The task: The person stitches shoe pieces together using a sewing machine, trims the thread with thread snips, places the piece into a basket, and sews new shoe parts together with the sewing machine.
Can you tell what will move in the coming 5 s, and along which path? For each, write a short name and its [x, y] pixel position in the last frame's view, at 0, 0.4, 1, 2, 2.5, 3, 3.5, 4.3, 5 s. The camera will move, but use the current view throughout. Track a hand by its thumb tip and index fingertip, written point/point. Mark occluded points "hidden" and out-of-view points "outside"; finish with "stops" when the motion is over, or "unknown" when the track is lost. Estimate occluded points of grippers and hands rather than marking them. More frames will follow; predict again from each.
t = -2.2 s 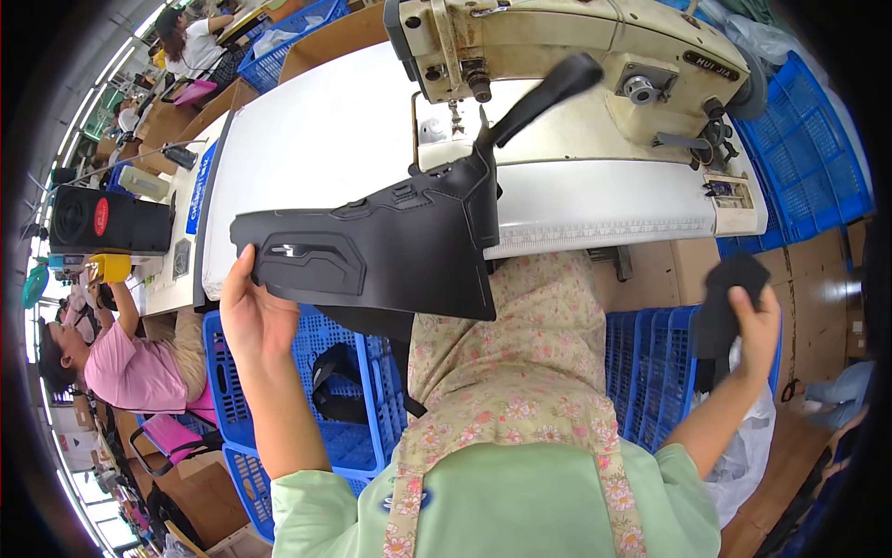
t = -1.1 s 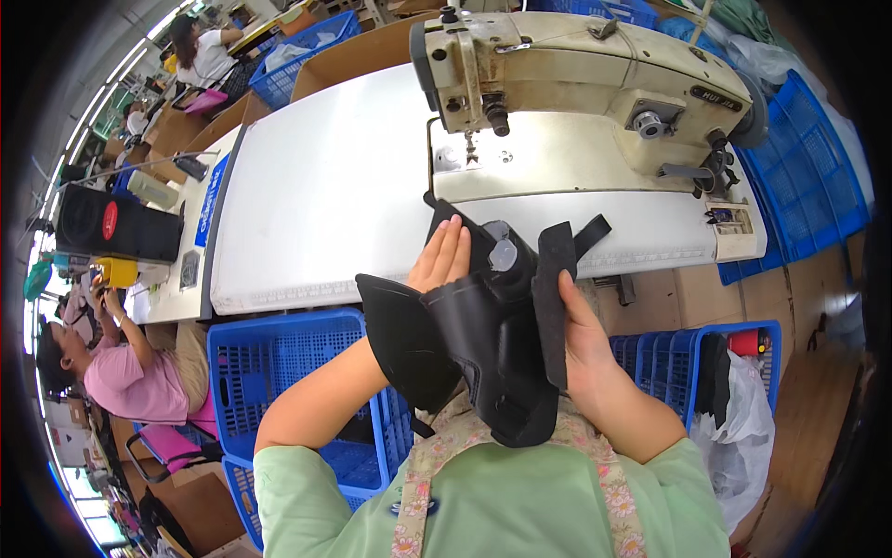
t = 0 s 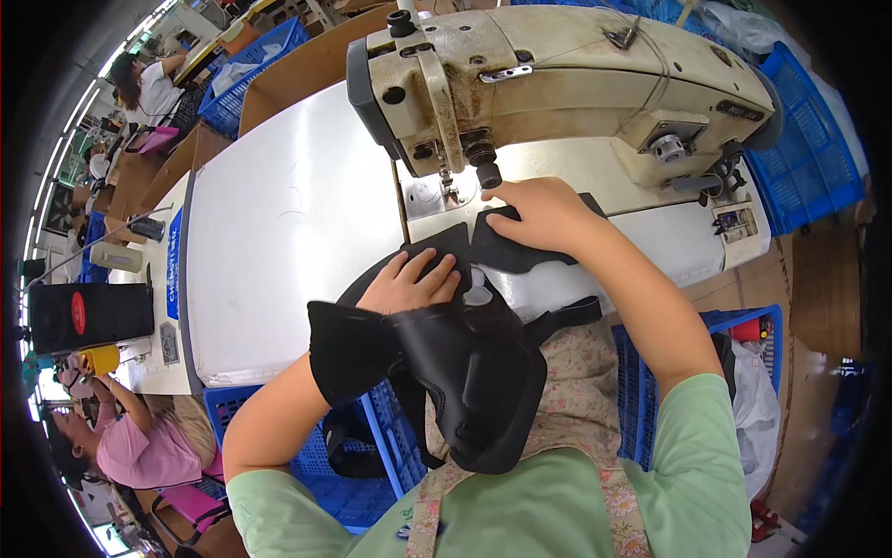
large black shoe upper with strap: [443, 349] [444, 355] [440, 375] [442, 326] [445, 342] [448, 337] [439, 329] [426, 297] [419, 297]
small black fabric shoe piece: [527, 243] [555, 208] [539, 198] [537, 186] [533, 188] [532, 187] [533, 187] [532, 175] [531, 174]
left hand: [438, 315]/[455, 272] [440, 309]/[452, 270] [431, 319]/[444, 288] [447, 312]/[466, 261] [442, 309]/[458, 259] [440, 305]/[456, 253] [435, 285]/[461, 246] [437, 258]/[460, 215] [439, 243]/[434, 195]
right hand: [495, 219]/[495, 199] [480, 220]/[474, 202] [433, 237]/[435, 209] [504, 250]/[488, 222] [485, 250]/[471, 229] [483, 251]/[464, 227] [485, 250]/[470, 229] [481, 227]/[463, 207] [480, 225]/[458, 205]

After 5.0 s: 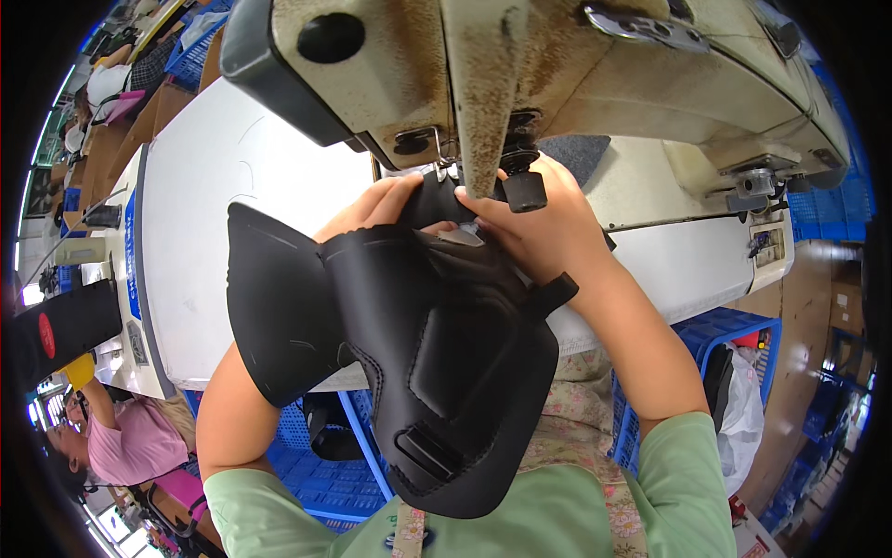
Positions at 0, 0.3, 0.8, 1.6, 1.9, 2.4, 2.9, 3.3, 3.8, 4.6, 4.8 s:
large black shoe upper with strap: [404, 314] [403, 297] [387, 300] [367, 303] [369, 301] [374, 300] [369, 300] [369, 295] [432, 320] [427, 303] [419, 297]
small black fabric shoe piece: [562, 159] [561, 156] [555, 161] [541, 154] [544, 153] [545, 152] [545, 152] [548, 149] [547, 165] [553, 163] [554, 157]
left hand: [431, 240]/[427, 177] [436, 223]/[423, 162] [417, 251]/[423, 207] [418, 229]/[431, 204] [427, 231]/[439, 205] [442, 251]/[458, 221] [423, 251]/[439, 225] [412, 241]/[422, 204] [393, 243]/[439, 218] [413, 246]/[437, 201] [406, 238]/[431, 193]
right hand: [487, 217]/[459, 192] [489, 225]/[480, 210] [479, 214]/[463, 189] [475, 240]/[456, 190] [476, 235]/[456, 189] [479, 228]/[471, 207] [479, 235]/[460, 190] [483, 215]/[472, 194] [482, 261]/[477, 251] [481, 243]/[484, 234] [473, 235]/[475, 228]

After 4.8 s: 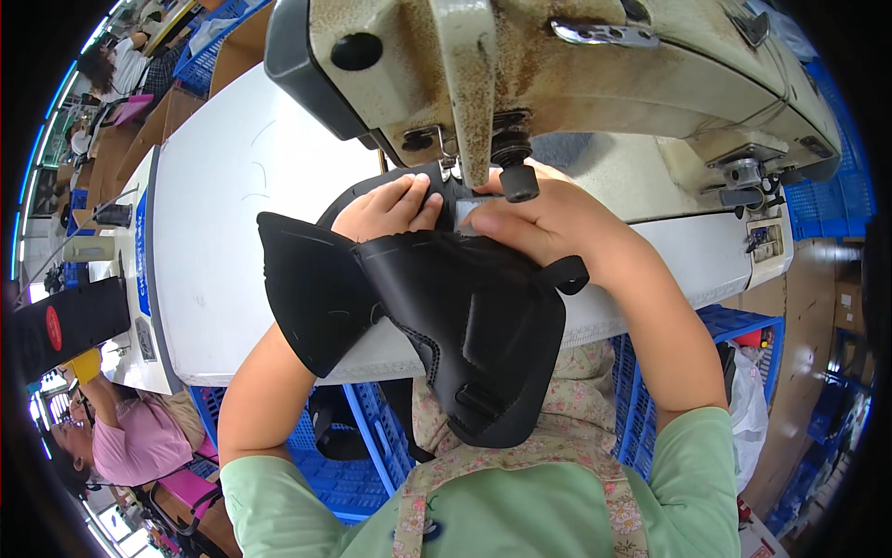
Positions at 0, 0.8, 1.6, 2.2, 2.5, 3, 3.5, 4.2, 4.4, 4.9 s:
large black shoe upper with strap: [425, 290] [450, 288] [454, 254] [436, 245] [434, 246] [343, 230] [425, 241] [367, 240] [371, 229] [388, 228]
small black fabric shoe piece: [549, 156] [552, 152] hidden hidden hidden [542, 216] [539, 270] [515, 256] [495, 236] [486, 238]
left hand: [413, 236]/[436, 193] [414, 219]/[432, 184] [419, 202]/[425, 172] [424, 182]/[416, 166] [247, 367]/[305, 344] [312, 174]/[312, 99] [475, 304]/[383, 233] [412, 260]/[398, 235] [389, 235]/[376, 206] [421, 265]/[408, 218]
right hand: [475, 228]/[477, 224] [494, 232]/[510, 231] [481, 193]/[500, 197] [485, 192]/[499, 199] [481, 189]/[503, 192] [412, 213]/[420, 220] [493, 202]/[456, 201] [486, 217]/[468, 183] [483, 138]/[486, 117] [453, 116]/[457, 83]

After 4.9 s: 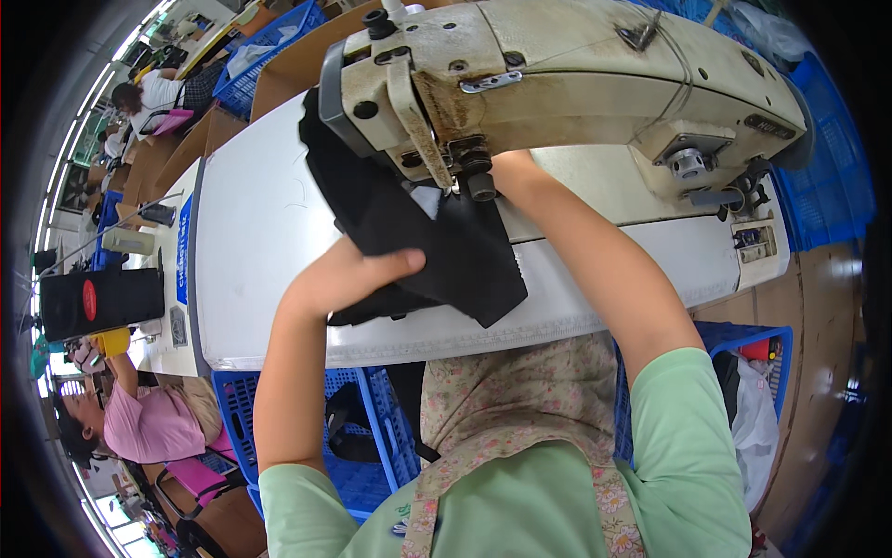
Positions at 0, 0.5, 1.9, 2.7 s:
large black shoe upper with strap: [397, 230] [389, 249] [412, 258] [407, 265]
small black fabric shoe piece: [488, 251] [491, 254] [504, 235] [503, 234]
left hand: [419, 255]/[415, 225] [448, 304]/[438, 250] [484, 300]/[462, 248] [483, 301]/[461, 258]
right hand: [458, 146]/[462, 118] [483, 259]/[471, 218] [511, 245]/[483, 204] [511, 248]/[496, 222]

